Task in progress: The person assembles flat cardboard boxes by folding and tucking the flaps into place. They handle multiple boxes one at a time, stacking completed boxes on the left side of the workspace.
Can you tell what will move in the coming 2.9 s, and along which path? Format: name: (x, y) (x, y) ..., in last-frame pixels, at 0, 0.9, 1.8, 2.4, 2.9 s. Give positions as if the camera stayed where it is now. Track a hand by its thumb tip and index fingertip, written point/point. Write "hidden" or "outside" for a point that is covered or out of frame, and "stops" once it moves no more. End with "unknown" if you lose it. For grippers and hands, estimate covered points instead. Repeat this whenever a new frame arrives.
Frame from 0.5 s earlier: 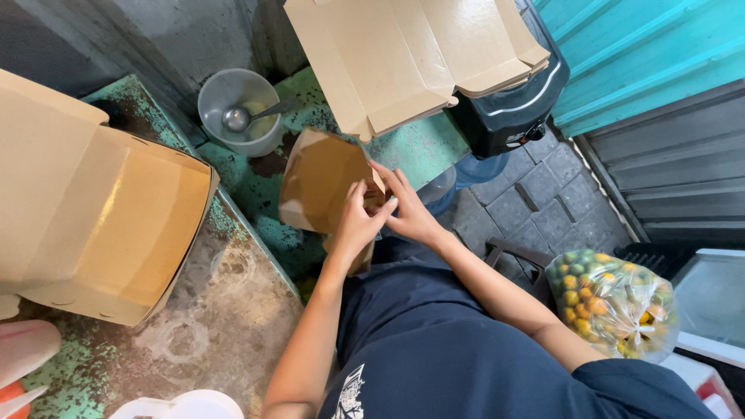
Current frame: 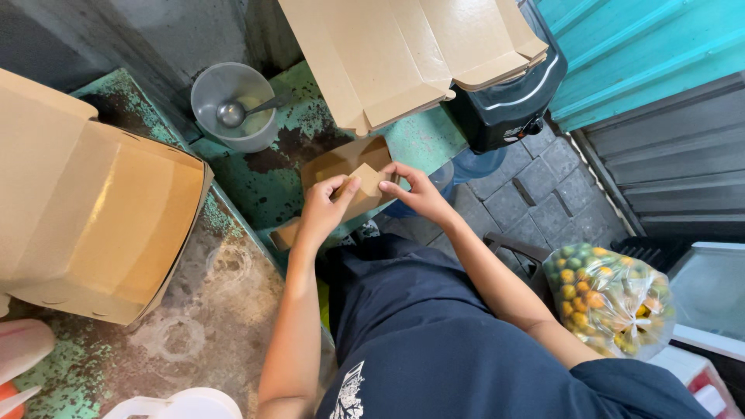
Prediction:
small brown cardboard box: (345, 180) (373, 161) (377, 160) (378, 163) (377, 167)
left hand: (355, 179)/(353, 186) (369, 192)/(370, 183) (372, 190)/(373, 188) (369, 188)/(371, 185) (366, 184)/(369, 184)
right hand: (383, 186)/(379, 176) (384, 200)/(382, 193) (385, 203)/(381, 195) (387, 195)/(385, 189) (385, 189)/(382, 183)

